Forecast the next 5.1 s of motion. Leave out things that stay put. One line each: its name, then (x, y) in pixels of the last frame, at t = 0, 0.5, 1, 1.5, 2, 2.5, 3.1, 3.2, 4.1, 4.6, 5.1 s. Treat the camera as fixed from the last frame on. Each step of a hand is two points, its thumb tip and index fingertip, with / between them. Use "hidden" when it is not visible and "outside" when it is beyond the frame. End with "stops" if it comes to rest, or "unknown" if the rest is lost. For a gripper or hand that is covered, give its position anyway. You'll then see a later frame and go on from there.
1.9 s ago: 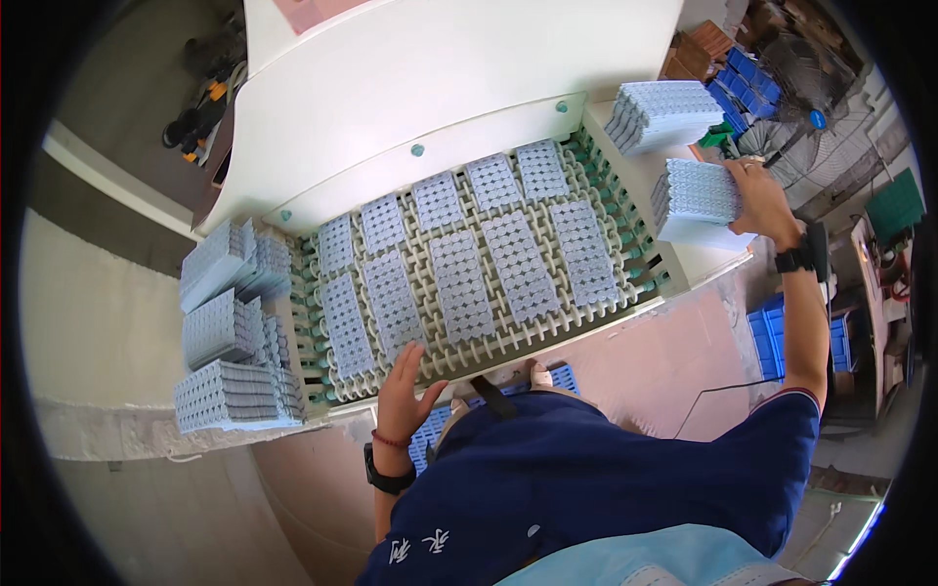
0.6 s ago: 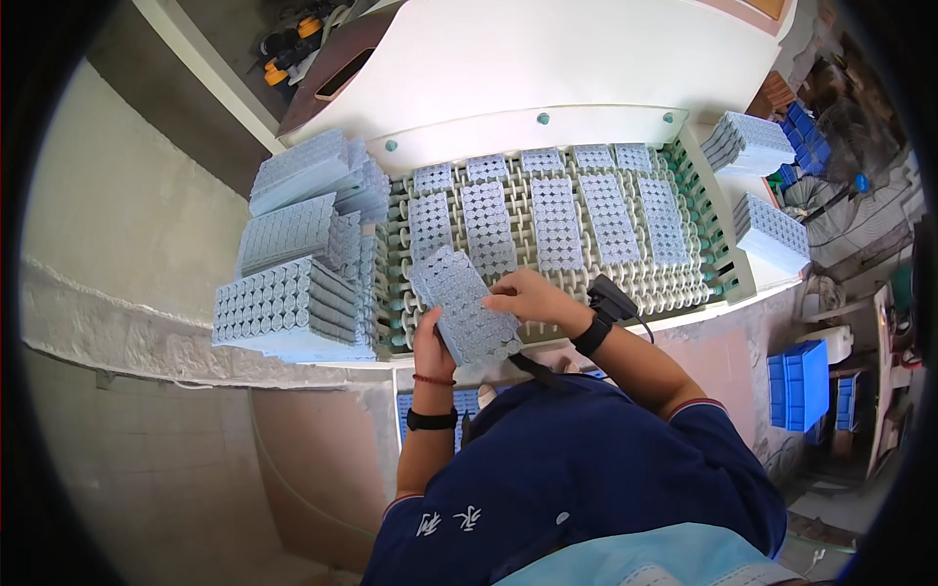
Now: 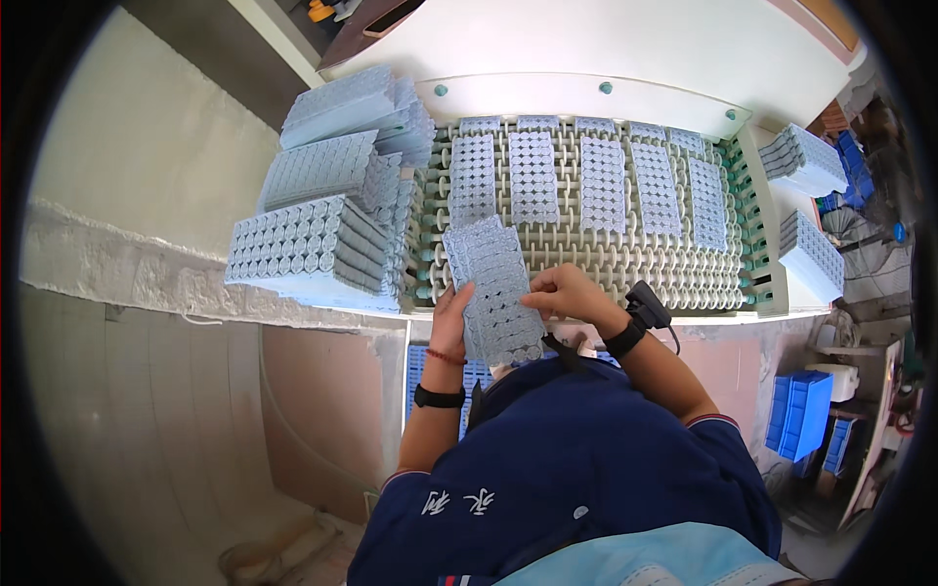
stack of pale blue perforated panels: (495, 290) (470, 296) (455, 301) (455, 297) (480, 282) (513, 269) (497, 271) (495, 273) (513, 278) (480, 287) (453, 308)
pale blue perforated panel: hidden (498, 293) (478, 255) (486, 155) stops
pale blue perforated panel: hidden hidden hidden (490, 270) (544, 154) stops
pale blue perforated panel: hidden hidden hidden hidden (586, 242) (590, 145) stops
pale blue perforated panel: hidden hidden hidden hidden hidden (637, 229) (642, 149) stops
pale blue perforated panel: hidden hidden hidden hidden hidden hidden hidden hidden hidden (536, 262) (485, 275)
left hand: (471, 289)/(479, 277) (461, 296)/(470, 285) (428, 305)/(442, 295) (440, 295)/(451, 286) (460, 287)/(466, 274) (498, 269)/(505, 257) (475, 270)/(486, 260) (469, 273)/(484, 264) (490, 278)/(503, 268) (457, 286)/(479, 276) (420, 312)/(442, 298)
right hand: (527, 304)/(538, 310) (530, 287)/(537, 296) (500, 261)/(504, 270) (519, 275)/(522, 281) (607, 251)/(618, 252) (650, 254)/(647, 259) (615, 241)/(627, 224) (562, 247)/(568, 221) (544, 292)/(545, 299) (562, 278)/(560, 286) (505, 296)/(507, 304)

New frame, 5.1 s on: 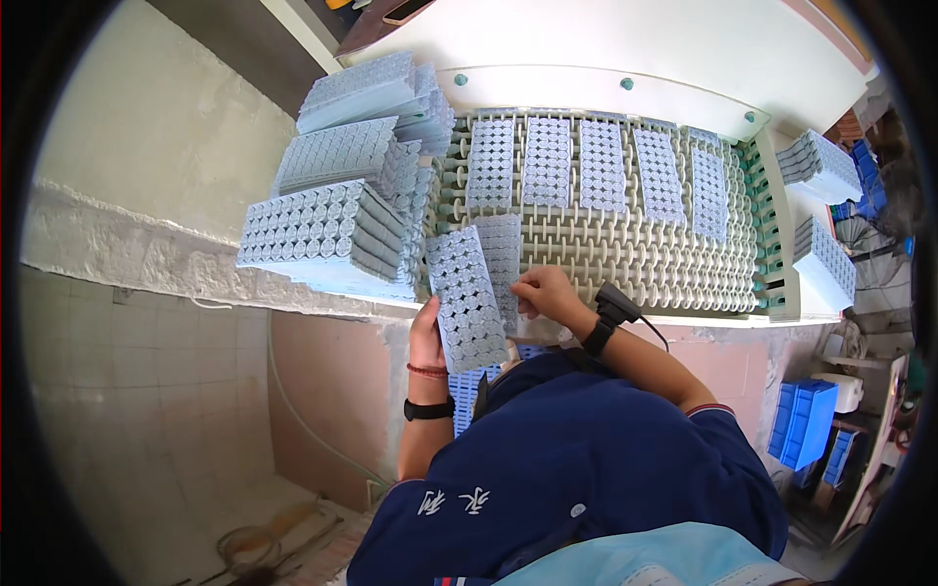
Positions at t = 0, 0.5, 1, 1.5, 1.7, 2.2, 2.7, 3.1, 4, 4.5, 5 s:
stack of pale blue perforated panels: (466, 299) (507, 284) (500, 273) (500, 272) (503, 270) (501, 275) (521, 275) (517, 277) (491, 284) (462, 295) (489, 286)
pale blue perforated panel: (500, 267) (502, 189) stops
pale blue perforated panel: hidden (557, 261) (563, 136) stops
pale blue perforated panel: hidden hidden (646, 245) (630, 149) stops
pale blue perforated panel: hidden hidden (668, 247) (679, 158) stops
pale blue perforated panel: hidden hidden hidden (739, 260) (744, 252) (725, 170) stops
pale blue perforated panel: hidden hidden hidden hidden hidden hidden hidden hidden (553, 249) (497, 253) (520, 199)
left hand: (433, 302)/(456, 289) (485, 283)/(497, 273) (485, 274)/(495, 266) (482, 274)/(492, 266) (483, 271)/(497, 264) (474, 276)/(495, 266) (499, 280)/(513, 266) (499, 283)/(514, 272) (472, 286)/(490, 275) (428, 302)/(449, 288) (466, 290)/(476, 278)
right hand: (518, 289)/(520, 297) (563, 286)/(567, 286) (652, 277)/(655, 283) (737, 285)/(743, 281) (718, 278)/(733, 268) (663, 269)/(672, 259) (551, 292)/(552, 293) (550, 294)/(550, 296) (573, 273)/(569, 281) (523, 281)/(521, 288) (568, 283)/(573, 278)

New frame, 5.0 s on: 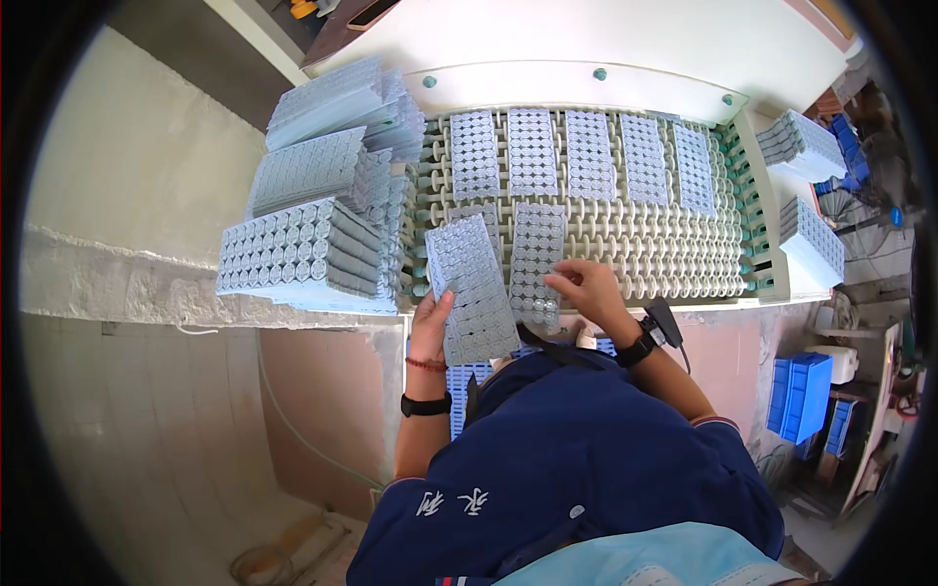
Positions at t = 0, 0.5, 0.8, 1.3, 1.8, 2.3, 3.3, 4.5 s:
stack of pale blue perforated panels: (472, 290) (479, 282) (468, 282) (461, 292) (500, 268) (488, 280) (493, 279) hidden
pale blue perforated panel: (536, 267) (536, 245) (536, 245) (538, 227) (543, 201) stops
pale blue perforated panel: hidden (623, 249) (630, 226) stops
pale blue perforated panel: hidden hidden (663, 249) (670, 227) stops
pale blue perforated panel: hidden hidden hidden hidden hidden (712, 225) (688, 195) (688, 195)
left hand: (449, 297)/(458, 283) (465, 285)/(474, 275) (451, 285)/(460, 275) (439, 296)/(450, 285) (484, 284)/(489, 268) (454, 292)/(476, 275) (473, 293)/(485, 284) (507, 296)/(484, 264)
right hand: (552, 281)/(557, 275) (634, 266)/(634, 273) (669, 260)/(678, 257) (540, 293)/(529, 264) (541, 292)/(549, 294) (711, 250)/(724, 243) (528, 293)/(528, 294) (627, 283)/(630, 287)

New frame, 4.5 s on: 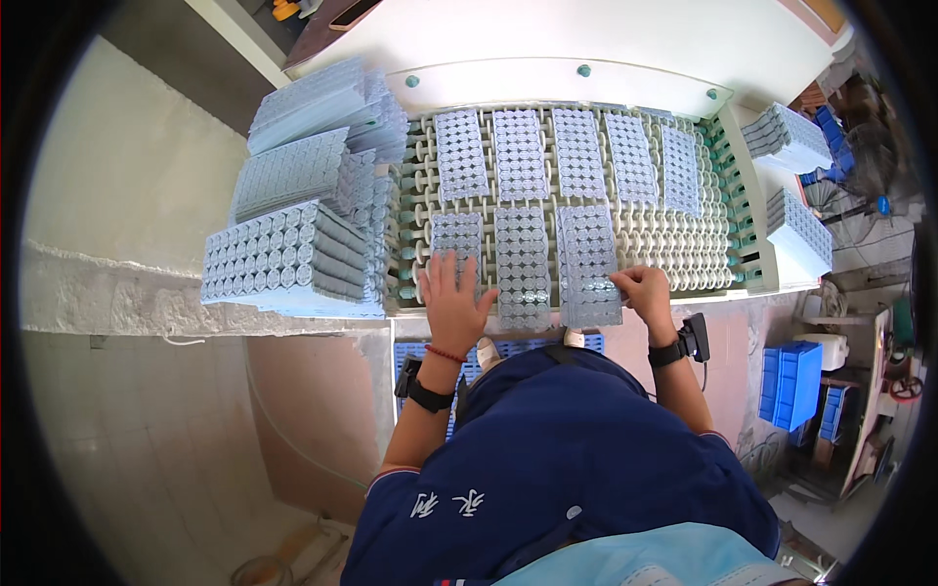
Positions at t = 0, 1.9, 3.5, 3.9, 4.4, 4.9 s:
second stack of pale blue perforated panels: hidden (799, 220) (489, 267) (472, 280) (441, 316) (453, 308)
pale blue perforated panel: (456, 256) (462, 144) stops
pale blue perforated panel: (588, 265) (573, 139) stops
pale blue perforated panel: hidden hidden hidden hidden (470, 273) (457, 180)
left hand: (495, 295)/(471, 264) (516, 295)/(499, 267) (476, 273)/(480, 253) (447, 301)/(443, 275) (405, 326)/(421, 298) (429, 311)/(436, 290)
right hand: (616, 279)/(619, 283) (809, 272)/(814, 226) (510, 299)/(518, 262) (527, 273)/(532, 283) (493, 290)/(494, 300) (547, 270)/(550, 275)

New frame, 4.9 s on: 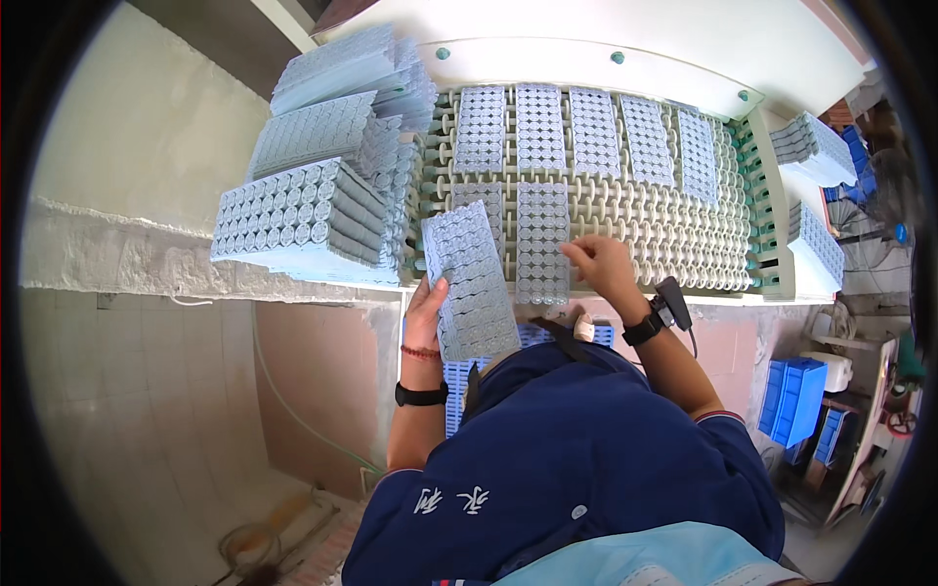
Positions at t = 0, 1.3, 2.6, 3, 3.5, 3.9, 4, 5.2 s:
second stack of pale blue perforated panels: (469, 283) (491, 265) (504, 263) (511, 265) (503, 272) (502, 266) (505, 265) (456, 292)
pale blue perforated panel: (542, 243) (549, 99) stops
left hand: (445, 284)/(453, 264) (475, 261)/(482, 245) (479, 266)/(491, 250) (490, 264)/(497, 249) (479, 268)/(495, 254) (485, 264)/(492, 249) (488, 264)/(494, 250) (437, 292)/(445, 274)
right hand: (567, 252)/(569, 258) (649, 259)/(662, 237) (536, 275)/(533, 280) (542, 278)/(540, 281) (537, 282)/(534, 283) (536, 282)/(531, 280) (537, 280)/(535, 280) (588, 244)/(598, 249)

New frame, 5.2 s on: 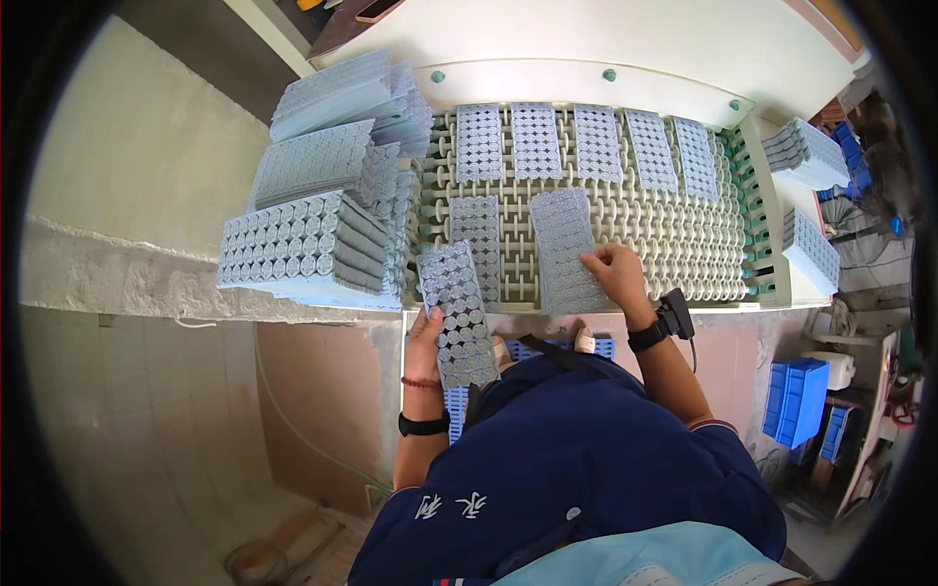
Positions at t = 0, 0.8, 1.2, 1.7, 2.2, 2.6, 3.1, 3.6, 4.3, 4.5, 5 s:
second stack of pale blue perforated panels: (457, 314) (460, 306) (468, 301) (476, 297) (475, 297) (481, 292) (502, 272) (502, 277) (496, 277) (471, 286) (450, 306)
pale blue perforated panel: (567, 251) (588, 216) stops
pale blue perforated panel: hidden (618, 235) (638, 212) (638, 212) (638, 212) (634, 183) (588, 160) stops
pale blue perforated panel: hidden hidden (660, 229) (671, 211) (664, 184) stops
pale blue perforated panel: hidden hidden (689, 230) (713, 206) stops
pale blue perforated panel: hidden hidden hidden hidden hidden hidden hidden hidden hidden (529, 267) (484, 245)
left hand: (439, 314)/(446, 296) (440, 306)/(449, 291) (449, 300)/(457, 284) (456, 297)/(464, 281) (451, 296)/(463, 282) (453, 301)/(468, 276) (488, 280)/(490, 257) (473, 276)/(489, 263) (479, 277)/(483, 264) (461, 285)/(464, 271) (432, 312)/(439, 291)
right hand: (586, 263)/(596, 266) (621, 251)/(629, 254) (702, 244)/(716, 239) (658, 255)/(670, 235) (627, 254)/(628, 224) (606, 242)/(603, 216) (539, 281)/(536, 286) (531, 289)/(534, 296) (532, 293)/(534, 294) (557, 283)/(556, 284) (503, 264)/(509, 271)

